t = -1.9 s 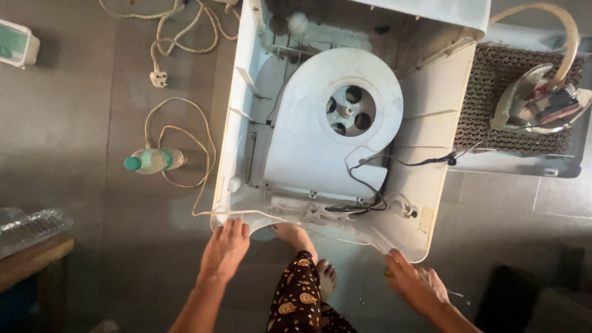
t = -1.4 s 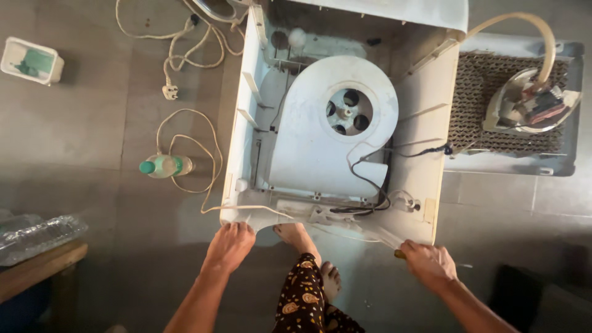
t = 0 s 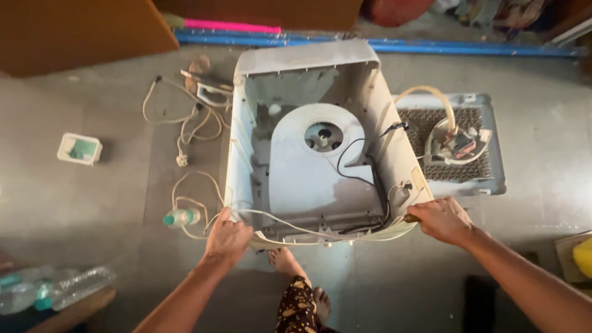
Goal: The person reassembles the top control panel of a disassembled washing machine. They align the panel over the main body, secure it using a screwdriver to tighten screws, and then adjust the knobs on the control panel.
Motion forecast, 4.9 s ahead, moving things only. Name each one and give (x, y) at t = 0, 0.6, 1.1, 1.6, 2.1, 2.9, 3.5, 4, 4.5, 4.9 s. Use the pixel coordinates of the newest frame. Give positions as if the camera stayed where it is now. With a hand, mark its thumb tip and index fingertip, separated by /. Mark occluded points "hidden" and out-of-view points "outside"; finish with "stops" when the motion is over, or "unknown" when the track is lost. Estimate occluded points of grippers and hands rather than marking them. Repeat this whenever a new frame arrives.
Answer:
cream plastic appliance body: (319, 153) (313, 148) (316, 162) (315, 173) (323, 168) (314, 119) (309, 111) (302, 95) (307, 100) (320, 111)
yellow-handled screwdriver: (413, 218) (419, 215) (432, 215) (443, 204) (444, 96) outside outside (286, 143) (286, 124) (319, 134)
left hand: (243, 236)/(244, 239) (217, 231)/(222, 223) (229, 239)/(230, 232) (221, 234)/(222, 231) (210, 168)/(212, 168) (193, 83)/(195, 71) (181, 64)/(177, 55) (179, 59)/(171, 54) (185, 70)/(184, 63) (199, 103)/(199, 98)
right hand: (424, 217)/(413, 215) (429, 215)/(412, 206) (439, 217)/(421, 207) (441, 205)/(433, 202) (433, 106)/(434, 103) outside outside (274, 142)/(285, 106) (274, 127)/(284, 124) (304, 138)/(311, 132)

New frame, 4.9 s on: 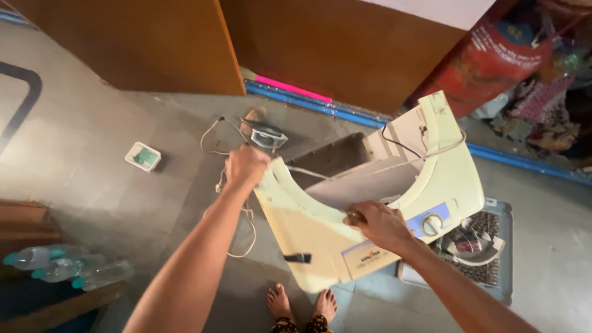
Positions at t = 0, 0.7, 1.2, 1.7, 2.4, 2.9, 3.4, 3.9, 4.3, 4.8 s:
yellow-handled screwdriver: (356, 217) (357, 221) (411, 202) (465, 205) (417, 212) (409, 213) (410, 213) (410, 213) (405, 213) (445, 204)
round cream control knob: (432, 225) (432, 225) (432, 225) (432, 225) (427, 211) (427, 215) (429, 213) (425, 213) stops
left hand: (266, 163)/(267, 158) (260, 189)/(257, 184) (308, 204)/(293, 173) (377, 238)/(373, 210) (383, 228)/(379, 230) (392, 226)/(378, 229) (390, 211)/(373, 184) (390, 216)/(391, 193) (391, 215)/(395, 193) (392, 216)/(396, 194)
right hand: (343, 219)/(350, 213) (347, 228)/(345, 215) (409, 181)/(399, 184) (447, 198)/(447, 187) (418, 216)/(417, 209) (418, 218)/(413, 215) (416, 218)/(415, 215) (408, 208)/(409, 223) (409, 217)/(410, 222) (410, 217)/(410, 216)

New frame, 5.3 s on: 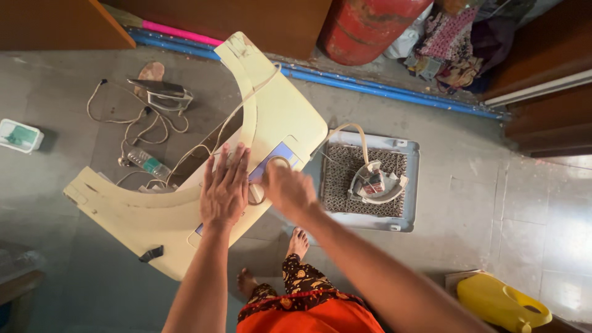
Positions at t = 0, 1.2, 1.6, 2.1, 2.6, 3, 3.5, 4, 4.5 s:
yellow-handled screwdriver: hidden (258, 186) (292, 168) (266, 184) (325, 164) (307, 158) (280, 179) (268, 183) (261, 186)
left hand: (245, 174)/(245, 148) (239, 171)/(234, 144) stops
right hand: (259, 184)/(272, 181) (254, 186)/(264, 188) (262, 191)/(264, 192) (257, 183)/(265, 189) (273, 181)/(261, 171) (267, 187)/(268, 185) (261, 198)/(278, 178) (256, 189)/(270, 183) (257, 189)/(264, 181)

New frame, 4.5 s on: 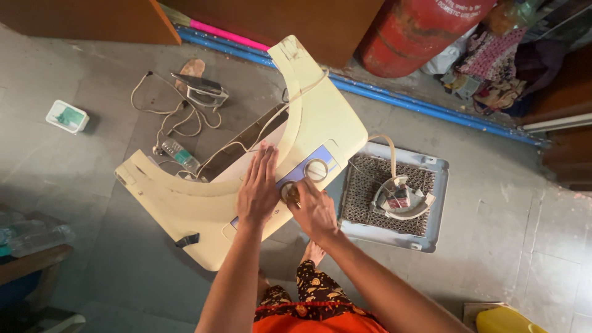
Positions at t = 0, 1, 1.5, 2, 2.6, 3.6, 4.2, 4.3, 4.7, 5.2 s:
yellow-handled screwdriver: (293, 194) (289, 192) (292, 191) (299, 191) (332, 176) (318, 173) (314, 133) (315, 118) (280, 187) (276, 159)
left hand: (272, 174)/(273, 149) (272, 173)/(274, 148) (272, 173)/(273, 147) (271, 173)/(273, 148) (268, 179)/(273, 150) (270, 176)/(273, 150) (286, 172)/(262, 139) (277, 166)/(249, 132) (232, 141)/(251, 128) (183, 170)/(179, 163)
right hand: (289, 197)/(296, 189) (283, 196)/(293, 189) (285, 193)/(296, 187) (287, 193)/(298, 184) (318, 177)/(327, 169) (311, 174)/(323, 172) (328, 112)/(327, 125) (331, 111)/(332, 133) (263, 196)/(278, 183) (267, 138)/(266, 145)

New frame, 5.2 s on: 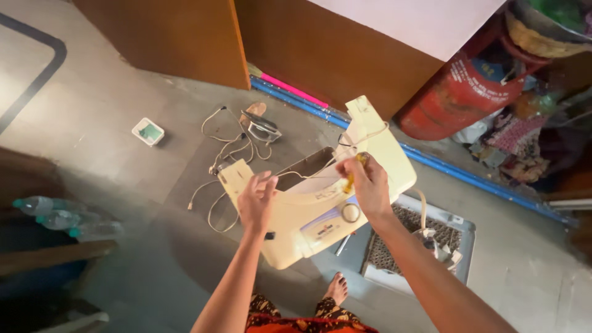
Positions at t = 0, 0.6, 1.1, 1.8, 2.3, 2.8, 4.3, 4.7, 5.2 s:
yellow-handled screwdriver: (352, 178) (297, 222) (293, 231) (275, 279) (226, 259) (243, 199) (241, 182) (242, 185) (247, 189)
black tape strip: (269, 236) (268, 223) (269, 236) (254, 241) (217, 254) (213, 201) (228, 180) stops
left hand: (273, 178)/(267, 173) (259, 218)/(256, 211) (240, 230)/(239, 224) (219, 249)/(222, 245) (221, 242)/(233, 252) (211, 199)/(218, 192) (233, 179)/(236, 177) (231, 175)/(231, 175) (232, 177)/(224, 164)
right hand: (348, 161)/(344, 167) (286, 221)/(295, 220) (281, 235)/(292, 234) (251, 262)/(252, 259) (220, 260)/(225, 260) (228, 203)/(234, 201) (231, 185)/(242, 186) (231, 188)/(243, 189) (234, 190)/(250, 190)

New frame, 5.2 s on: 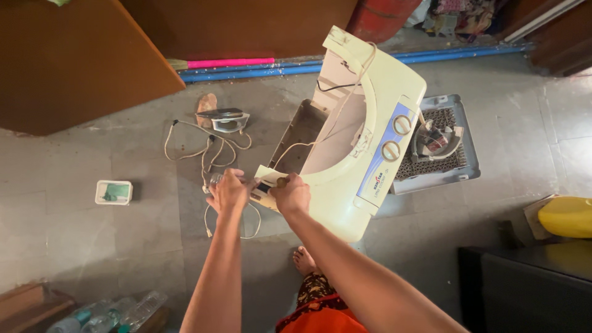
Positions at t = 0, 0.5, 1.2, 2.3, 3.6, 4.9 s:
yellow-handled screwdriver: (281, 183) (282, 182) (335, 198) (335, 197) (335, 175) (401, 82)
left hand: (260, 182)/(241, 174) (266, 185)/(226, 170) (269, 190)/(260, 183) (285, 194)/(262, 188) (326, 190)/(288, 176) (408, 162)/(357, 118)
right hand: (271, 192)/(283, 183) (270, 188)/(280, 182) (317, 167)/(319, 177) (319, 166)/(320, 177) (336, 155)/(336, 156) (402, 82)/(401, 75)

